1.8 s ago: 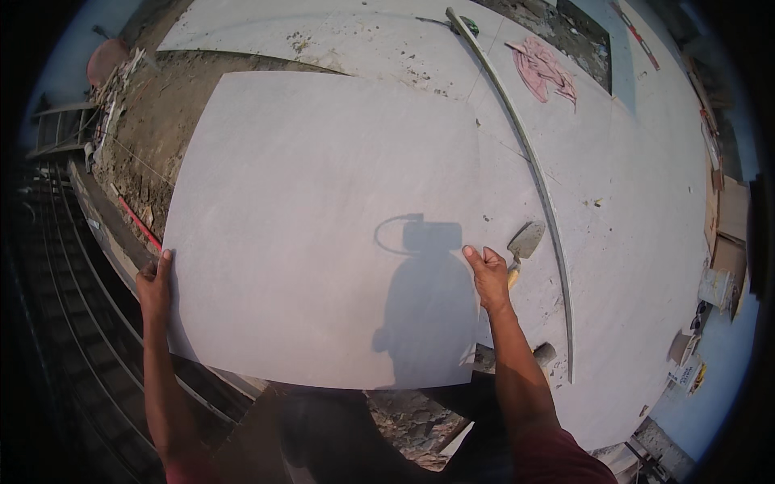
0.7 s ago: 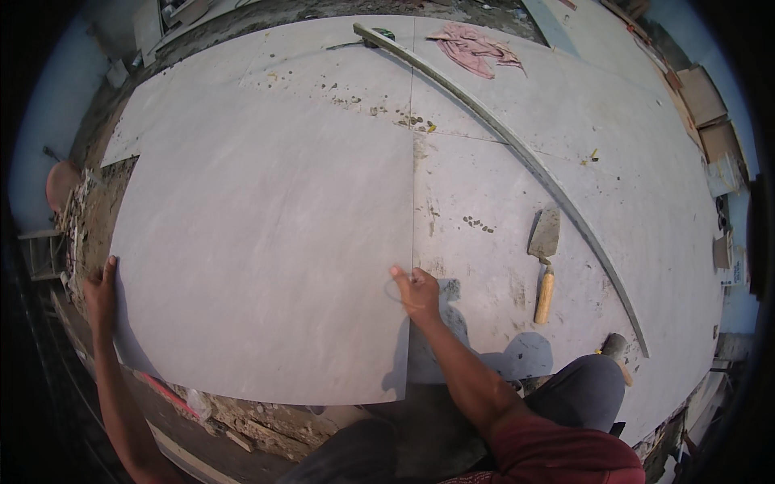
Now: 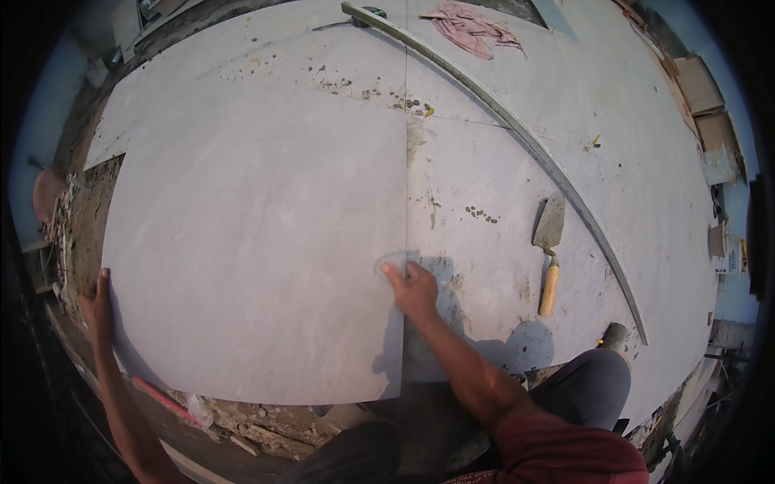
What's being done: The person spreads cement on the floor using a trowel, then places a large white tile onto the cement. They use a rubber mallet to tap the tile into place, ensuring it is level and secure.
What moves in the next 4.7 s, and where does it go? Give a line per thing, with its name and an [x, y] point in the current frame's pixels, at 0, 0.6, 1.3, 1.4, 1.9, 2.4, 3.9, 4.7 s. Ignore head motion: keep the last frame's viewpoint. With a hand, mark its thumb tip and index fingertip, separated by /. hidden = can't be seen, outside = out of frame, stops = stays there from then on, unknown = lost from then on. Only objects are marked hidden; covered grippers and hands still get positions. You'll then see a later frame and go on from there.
large white tile: [260, 236] [270, 239] [277, 257] [277, 256] [288, 259] [287, 227] stops
left hand: [102, 269]/[107, 288] [124, 265]/[125, 277] [143, 267]/[139, 281] [146, 268]/[143, 285] [152, 252]/[146, 261] [264, 312]/[230, 294] [266, 302]/[235, 288] [278, 304]/[230, 265]
right hand: [385, 265]/[408, 288] [381, 268]/[409, 287] [379, 267]/[413, 283] [379, 267]/[409, 280] [373, 266]/[404, 280] [253, 296]/[254, 233] [550, 189]/[559, 191] [609, 360]/[619, 348]

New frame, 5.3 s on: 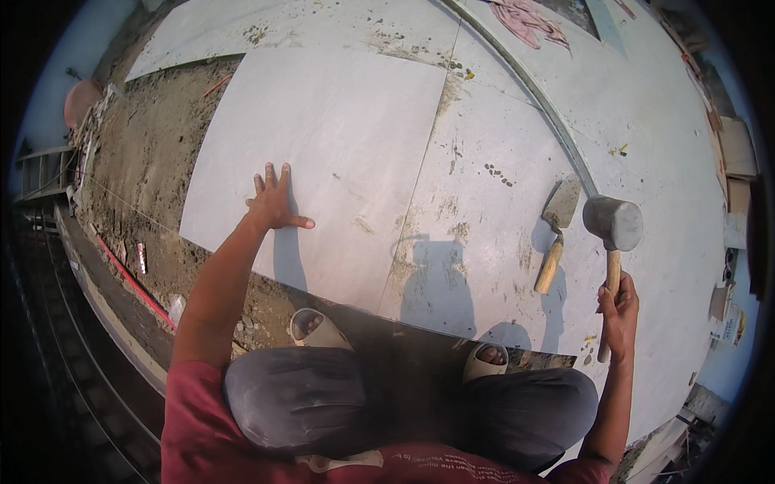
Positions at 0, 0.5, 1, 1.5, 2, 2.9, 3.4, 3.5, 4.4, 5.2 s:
rubber mallet with wooden handle: [613, 257] [373, 46] [328, 99] [320, 87] [336, 122] [340, 180] [328, 171] [329, 164] [302, 75] [360, 78]
left hand: [310, 231]/[281, 168] [320, 229]/[292, 166] [331, 221]/[301, 161] [324, 146]/[293, 126] [321, 160]/[287, 141] [315, 191]/[278, 172] [313, 182]/[277, 159] [314, 182]/[279, 159] [326, 150]/[282, 135] [326, 160]/[283, 143]
right hand: [600, 291]/[602, 289] [395, 111]/[407, 131] [387, 117]/[405, 135] [382, 112]/[400, 109] [377, 151]/[391, 140] [375, 177]/[391, 161] [372, 170]/[385, 154] [372, 168]/[385, 152] [357, 94]/[370, 120] [389, 124]/[406, 131]

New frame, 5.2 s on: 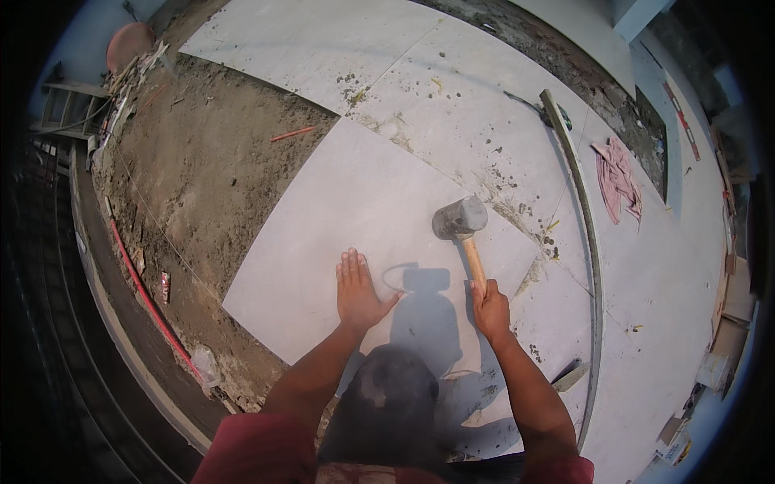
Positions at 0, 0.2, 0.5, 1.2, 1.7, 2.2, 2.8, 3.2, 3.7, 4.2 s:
rubber mallet with wooden handle: [469, 246] [451, 273] [442, 301] [448, 292] [449, 244] [503, 198] [390, 164] [442, 171] [530, 267] [503, 277]
left hand: [397, 290]/[358, 254] [389, 301]/[351, 266] [384, 315]/[344, 281] [383, 311]/[349, 272] [390, 283]/[363, 244] [411, 311]/[381, 258] [416, 312]/[384, 259] [412, 313]/[379, 263] [406, 314]/[371, 263] [404, 311]/[368, 264]
right hand: [470, 285]/[480, 291] [454, 306]/[469, 304] [447, 326]/[464, 325] [449, 317]/[467, 319] [453, 292]/[465, 298] [470, 276]/[476, 262] [408, 221]/[418, 239] [439, 247]/[440, 265] [484, 323]/[479, 325] [487, 320]/[484, 341]

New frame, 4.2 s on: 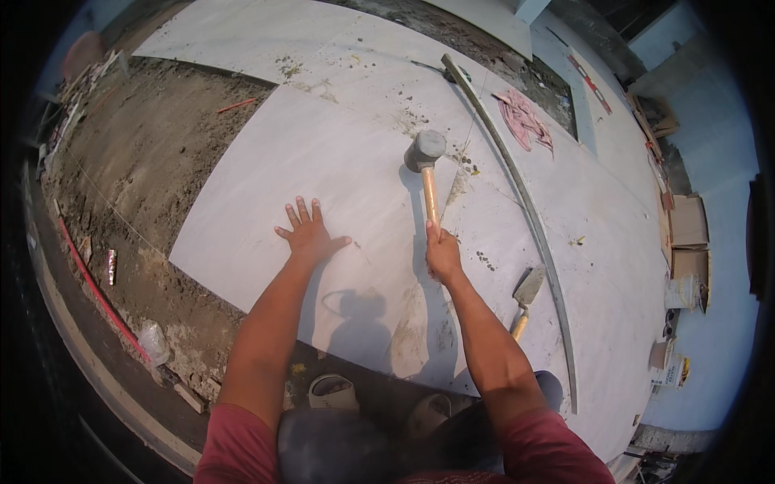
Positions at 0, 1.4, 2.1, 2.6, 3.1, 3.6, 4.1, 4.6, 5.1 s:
rubber mallet with wooden handle: [429, 179] [333, 188] [335, 190] [413, 237] [417, 311] [356, 81] [313, 130] [338, 90] [426, 129]
left hand: [346, 243]/[306, 205] [207, 281]/[208, 289] [214, 274]/[196, 268] [299, 285]/[252, 242] [296, 284]/[253, 242] [317, 265]/[281, 214] [321, 263]/[286, 215] [317, 264]/[280, 219] [314, 260]/[273, 219]
right hand: [425, 224]/[428, 248] [364, 210]/[391, 225] [365, 220]/[389, 235] [401, 308]/[409, 321] [422, 341]/[428, 352] [339, 164]/[343, 181] [332, 159]/[337, 182] [350, 141]/[352, 174] [408, 194]/[399, 220]

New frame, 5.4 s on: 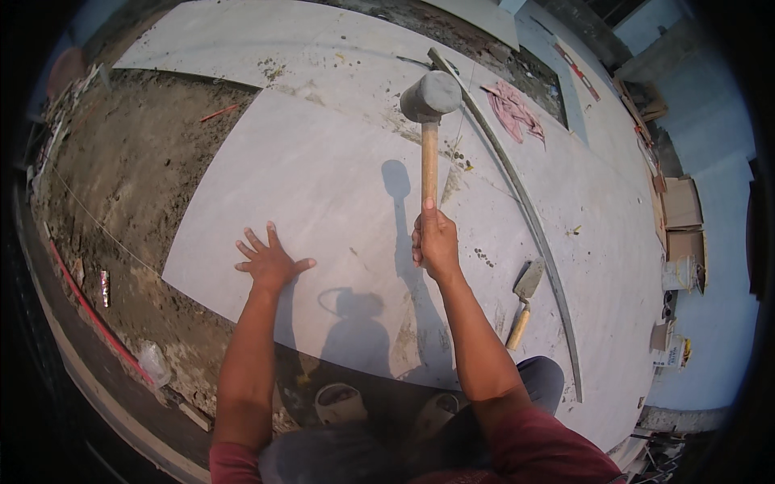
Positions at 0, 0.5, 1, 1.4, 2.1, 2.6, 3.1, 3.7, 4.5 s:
rubber mallet with wooden handle: [430, 133] [389, 80] [271, 178] [257, 206] [438, 143] [409, 195] [468, 194] [375, 294] [360, 93]
right hand: [428, 207]/[420, 236] [372, 175]/[365, 203] [288, 219]/[307, 236] [291, 233]/[312, 250] [412, 199]/[404, 221] [410, 244]/[411, 264] [452, 273]/[448, 300] [409, 333]/[421, 348] [345, 158]/[349, 178]

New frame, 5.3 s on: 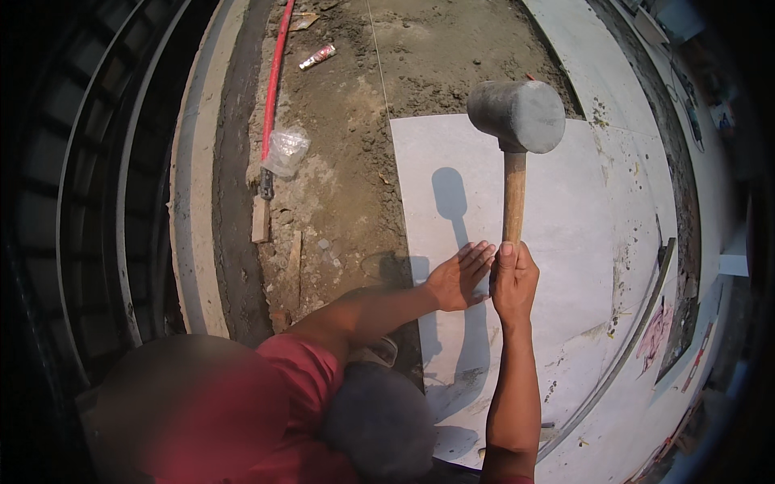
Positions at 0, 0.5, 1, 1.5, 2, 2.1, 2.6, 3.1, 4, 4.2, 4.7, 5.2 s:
rubber mallet with wooden handle: [515, 161] [663, 228] [651, 264] [608, 229] [652, 246] [629, 279] [579, 240] [573, 235] [539, 276] [533, 280] [547, 247] [544, 243]
left hand: [483, 294]/[490, 256] [500, 289]/[509, 241] unknown
right hand: [500, 247]/[492, 256] [595, 271]/[569, 277] [604, 268]/[583, 275] [589, 270]/[572, 285] [606, 287]/[587, 299] [593, 300]/[577, 306] [560, 284]/[565, 291] [556, 282]/[560, 287] [539, 316]/[554, 313] [535, 319]/[551, 314] [542, 302]/[553, 305] [496, 259]/[489, 269]

